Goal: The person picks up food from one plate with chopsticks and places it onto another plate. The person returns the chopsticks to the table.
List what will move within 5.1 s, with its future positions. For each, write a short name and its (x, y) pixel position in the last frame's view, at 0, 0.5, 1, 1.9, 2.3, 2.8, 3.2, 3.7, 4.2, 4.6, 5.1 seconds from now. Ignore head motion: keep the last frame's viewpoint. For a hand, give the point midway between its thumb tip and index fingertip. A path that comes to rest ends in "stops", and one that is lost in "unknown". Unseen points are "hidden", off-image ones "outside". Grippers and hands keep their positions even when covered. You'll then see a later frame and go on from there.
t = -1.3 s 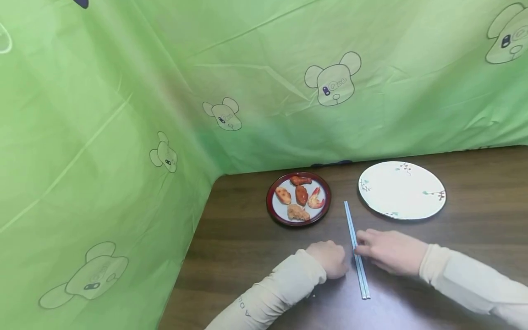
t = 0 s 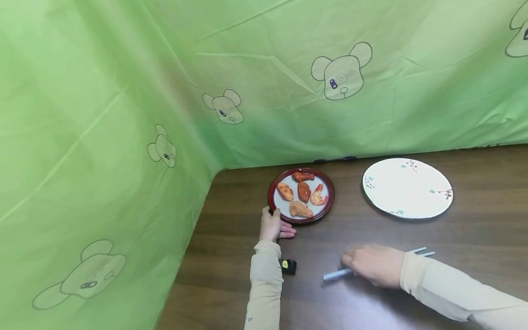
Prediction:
light blue chopsticks: (375, 264) (370, 215) (373, 214) (373, 206) (354, 178) (351, 177) (339, 180) (335, 186) (341, 183) (345, 183) (359, 182)
red-tailed shrimp: (319, 196) (319, 196) (319, 196) (319, 196) (319, 196) (319, 196) (317, 194) (318, 194) (318, 191) (315, 188) (318, 178)
right hand: (358, 272) (379, 220) (379, 213) (370, 212) (344, 179) (347, 173) (333, 178) (330, 183) (336, 184) (339, 185) (351, 182)

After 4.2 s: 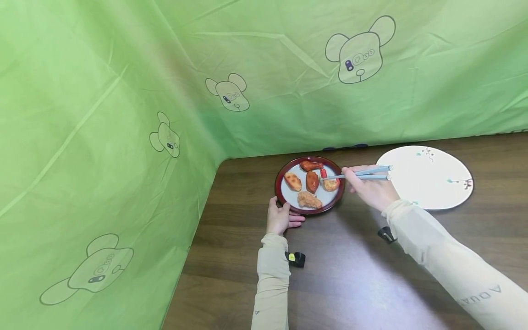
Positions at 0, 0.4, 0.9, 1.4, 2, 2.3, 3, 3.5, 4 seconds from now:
light blue chopsticks: (356, 175) (360, 175) (376, 174) (463, 159) (505, 161) (497, 163) (452, 161) (435, 157) (436, 156)
red-tailed shrimp: (329, 182) (327, 180) (331, 169) (391, 152) (444, 165) (429, 167) stops
right hand: (350, 176) (353, 177) (367, 174) (445, 150) (504, 152) (491, 156) (447, 161) (438, 160) (423, 162)

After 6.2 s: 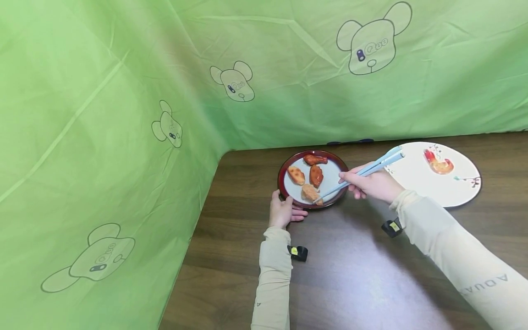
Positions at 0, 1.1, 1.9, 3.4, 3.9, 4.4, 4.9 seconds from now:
light blue chopsticks: (360, 176) (371, 171) (339, 186) (351, 184) (349, 212) (351, 193) (345, 167)
right hand: (348, 182) (356, 176) (328, 197) (337, 195) (337, 214) (339, 196) (333, 169)

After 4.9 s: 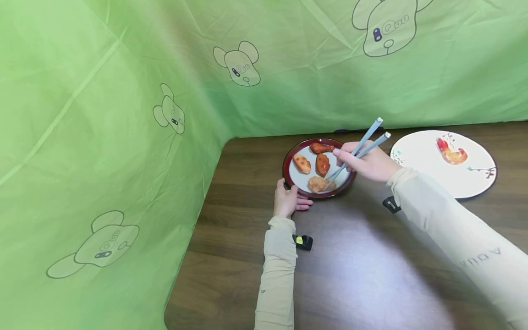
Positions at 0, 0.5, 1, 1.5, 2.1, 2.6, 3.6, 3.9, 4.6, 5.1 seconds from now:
light blue chopsticks: (356, 158) (351, 162) (352, 174) (360, 164) (360, 158) (368, 163) (414, 167) (476, 160) (503, 152) (473, 156)
golden breaded drumstick: (320, 185) (318, 185) (319, 187) (324, 185) (319, 184) (326, 179) (369, 153) (414, 145) (425, 155) (424, 155)
right hand: (343, 160) (335, 168) (333, 176) (343, 168) (344, 157) (347, 161) (391, 157) (445, 139) (492, 136) (459, 135)

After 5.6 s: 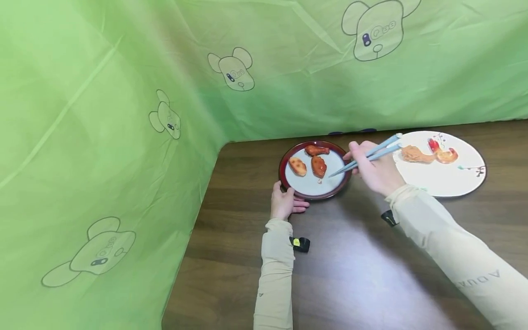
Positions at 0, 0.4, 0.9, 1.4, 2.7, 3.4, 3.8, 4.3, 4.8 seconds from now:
light blue chopsticks: (366, 159) (352, 158) (370, 147) (362, 153) (335, 161) (352, 158) (362, 155) (405, 151) (389, 157)
reddish-brown chicken wing: (318, 167) (318, 167) (318, 167) (317, 166) (311, 165) (317, 168) (320, 166) (329, 172) (329, 172)
right hand: (356, 151) (346, 158) (360, 142) (355, 146) (327, 158) (342, 156) (350, 152) (385, 144) (378, 152)

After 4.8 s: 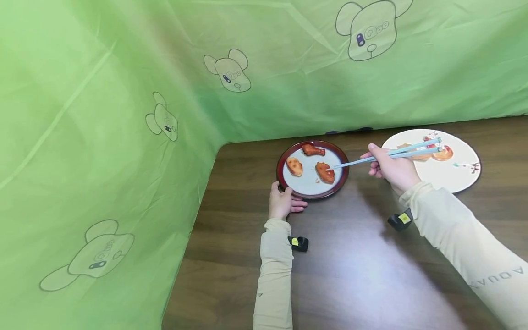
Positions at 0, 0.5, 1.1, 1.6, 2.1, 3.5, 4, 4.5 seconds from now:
light blue chopsticks: (384, 156) (358, 157) (324, 159) (335, 146) (333, 147) (345, 141) (328, 172) (340, 167)
reddish-brown chicken wing: (325, 172) (321, 172) (316, 181) (313, 183) (313, 183) (313, 183) (310, 184) (309, 181)
right hand: (373, 151) (346, 156) (325, 163) (333, 149) (333, 145) (343, 141) (328, 176) (333, 169)

